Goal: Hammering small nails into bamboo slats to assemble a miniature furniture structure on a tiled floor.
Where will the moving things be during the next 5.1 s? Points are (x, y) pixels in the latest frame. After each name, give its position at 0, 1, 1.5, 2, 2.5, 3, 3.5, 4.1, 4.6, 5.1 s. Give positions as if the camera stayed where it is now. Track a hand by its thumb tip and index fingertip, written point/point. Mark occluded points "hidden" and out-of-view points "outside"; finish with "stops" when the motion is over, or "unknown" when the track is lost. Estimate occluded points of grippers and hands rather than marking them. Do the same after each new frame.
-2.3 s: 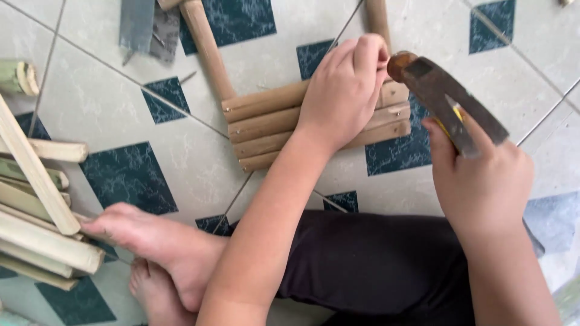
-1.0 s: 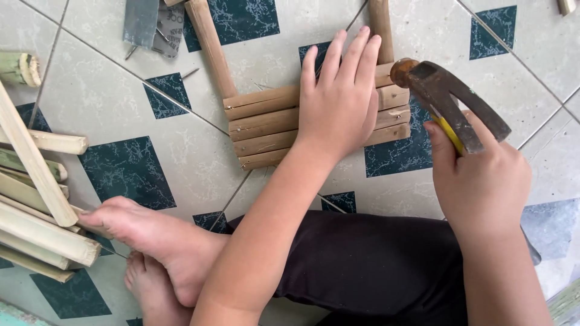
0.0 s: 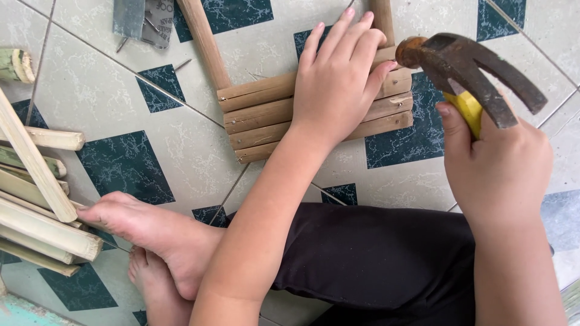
claw hammer with yellow and black handle: (466, 98) (467, 110) (469, 110) (474, 109) (477, 107) (467, 108) (469, 102) (475, 108) (457, 105) (487, 92)
left hand: (391, 61)/(379, 43) (388, 53)/(384, 48) (388, 54)/(387, 46) (390, 51)/(386, 44) (384, 58)/(382, 48) (380, 51)/(381, 51) (363, 53)/(377, 44) (352, 53)/(356, 48) (354, 53)/(355, 50) (346, 53)/(358, 49)
right hand: (452, 103)/(472, 120) (450, 112)/(469, 96) (446, 111)/(466, 99) (455, 109)/(473, 95) (458, 111)/(472, 98) (445, 114)/(466, 94) (448, 109)/(466, 92) (461, 115)/(476, 92) (441, 117)/(449, 104) (466, 108)/(474, 107)

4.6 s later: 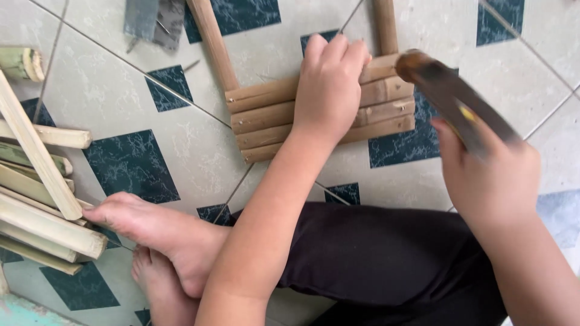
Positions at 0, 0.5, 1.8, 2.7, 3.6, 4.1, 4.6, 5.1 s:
claw hammer with yellow and black handle: (463, 110) (503, 94) (479, 100) (498, 101) (469, 131) (469, 142) (488, 193) (486, 144)
nailed bamboo slat frame: (317, 107) (320, 102) (321, 101) (318, 94) (312, 101) (308, 97) (307, 93) (305, 97)
left hand: (362, 58)/(363, 55) (354, 58)/(366, 54) (345, 59)/(364, 54) (345, 40)/(356, 42) (335, 53)/(346, 54) (330, 47)/(341, 51) (329, 44)/(342, 44) (330, 53)/(341, 58)
right hand: (448, 121)/(455, 109) (473, 113)/(481, 112) (453, 112)/(474, 137) (453, 104)/(476, 73) (438, 106)/(463, 135) (443, 104)/(470, 132) (446, 104)/(462, 91) (477, 137)/(485, 114)

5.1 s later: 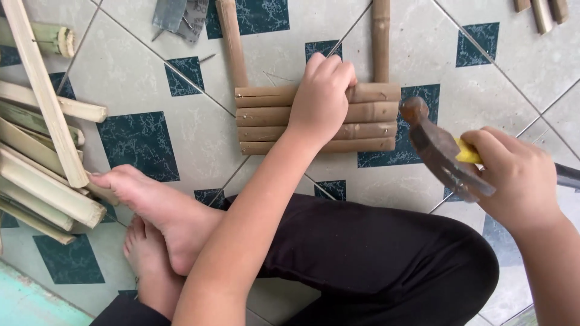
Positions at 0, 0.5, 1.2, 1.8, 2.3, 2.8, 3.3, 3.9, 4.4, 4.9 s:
claw hammer with yellow and black handle: (467, 152) (439, 149) (426, 160) (416, 170) (423, 194) (536, 250) outside stops
nailed bamboo slat frame: (317, 114) (320, 91) (305, 99) (300, 105) (304, 137) (298, 221) (303, 237) (316, 193) stops
left hand: (342, 80)/(351, 85) (347, 89)/(352, 97) (349, 90)/(351, 93) (351, 85)/(351, 90) (352, 89)/(354, 96) (359, 106)/(363, 117) (364, 134)/(363, 138) (373, 195)/(337, 181) (392, 219)/(347, 201) (333, 244)/(297, 232)
right hand: (463, 166)/(470, 147) (437, 173)/(461, 163) (434, 168)/(448, 167) (441, 169)/(442, 167) (446, 149)/(449, 151) (506, 107)/(536, 115) (476, 253)/(483, 245) (432, 251)/(458, 235) (416, 253)/(433, 243) (424, 277)/(438, 267)

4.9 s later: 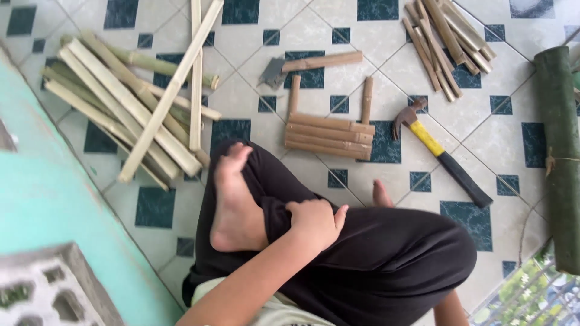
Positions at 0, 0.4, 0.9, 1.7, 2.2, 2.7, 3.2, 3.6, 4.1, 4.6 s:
claw hammer with yellow and black handle: (435, 149) (435, 149) (435, 149) (435, 149) (410, 93) (422, 183) (413, 180) (412, 172) (408, 176) (401, 178)
nailed bamboo slat frame: (330, 133) (338, 171) (336, 152) (328, 160) (331, 160) (328, 161) (329, 164) stops
left hand: (344, 206)/(320, 216) (351, 190)/(340, 180) (351, 201)/(345, 203) (373, 150)/(375, 134) (374, 139)/(374, 138) (373, 140)/(369, 140) (370, 144)/(369, 141) (355, 144)/(359, 137) (354, 145)/(357, 142) (356, 142)/(356, 143)
right hand: (448, 304)/(457, 289) (454, 288)/(465, 269) (455, 268)/(464, 252) (484, 264)/(479, 248) (438, 164)/(450, 162) (430, 234)/(438, 239) (422, 229)/(428, 233) (428, 221)/(428, 214) (416, 226)/(418, 218) (408, 224)/(411, 214)

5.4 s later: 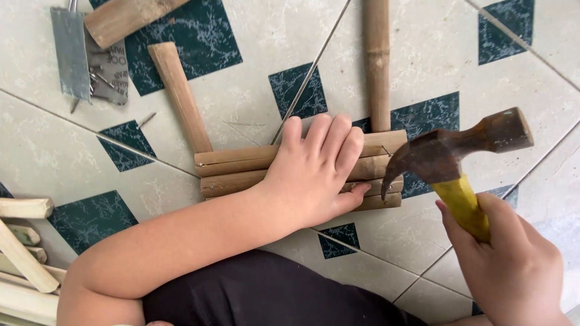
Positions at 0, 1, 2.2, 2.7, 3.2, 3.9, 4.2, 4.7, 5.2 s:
claw hammer with yellow and black handle: (460, 195) (446, 195) outside outside outside hidden outside hidden outside
nailed bamboo slat frame: (299, 167) (309, 173) (416, 181) (390, 185) (432, 248) outside outside outside outside
left hand: (367, 184)/(352, 130) (352, 196)/(345, 116) (424, 171)/(399, 139) (406, 170)/(401, 98) (451, 226)/(421, 193) outside outside outside outside
right hand: (453, 217)/(478, 202) (456, 221)/(474, 208) outside outside outside outside outside outside outside/(522, 324)

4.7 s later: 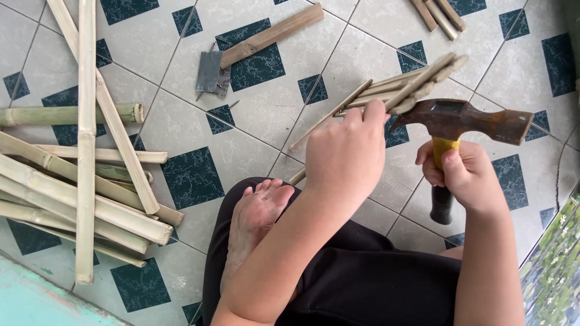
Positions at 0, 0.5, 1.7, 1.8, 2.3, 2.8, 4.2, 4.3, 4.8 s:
claw hammer with yellow and black handle: (446, 147) (452, 142) (463, 129) (464, 127) (453, 147) (424, 140) (509, 158) stops
nailed bamboo slat frame: (390, 93) (396, 89) (395, 93) (395, 90) (412, 94) (412, 83) (403, 91) (412, 92) (403, 103)
left hand: (379, 114)/(368, 115) (378, 115)/(370, 106) (375, 110)/(368, 98) (374, 108)/(369, 96) (378, 112)/(379, 100) (411, 95)/(384, 104) (376, 63)/(363, 64) (396, 70)/(361, 77) (374, 73)/(359, 89)
right hand: (445, 147)/(424, 163) (445, 147)/(433, 159) (447, 150)/(468, 165) (447, 149)/(470, 162) (447, 153)/(434, 142) (416, 137)/(404, 168) (500, 148)/(480, 170) (505, 144)/(483, 166) (508, 146)/(483, 167)

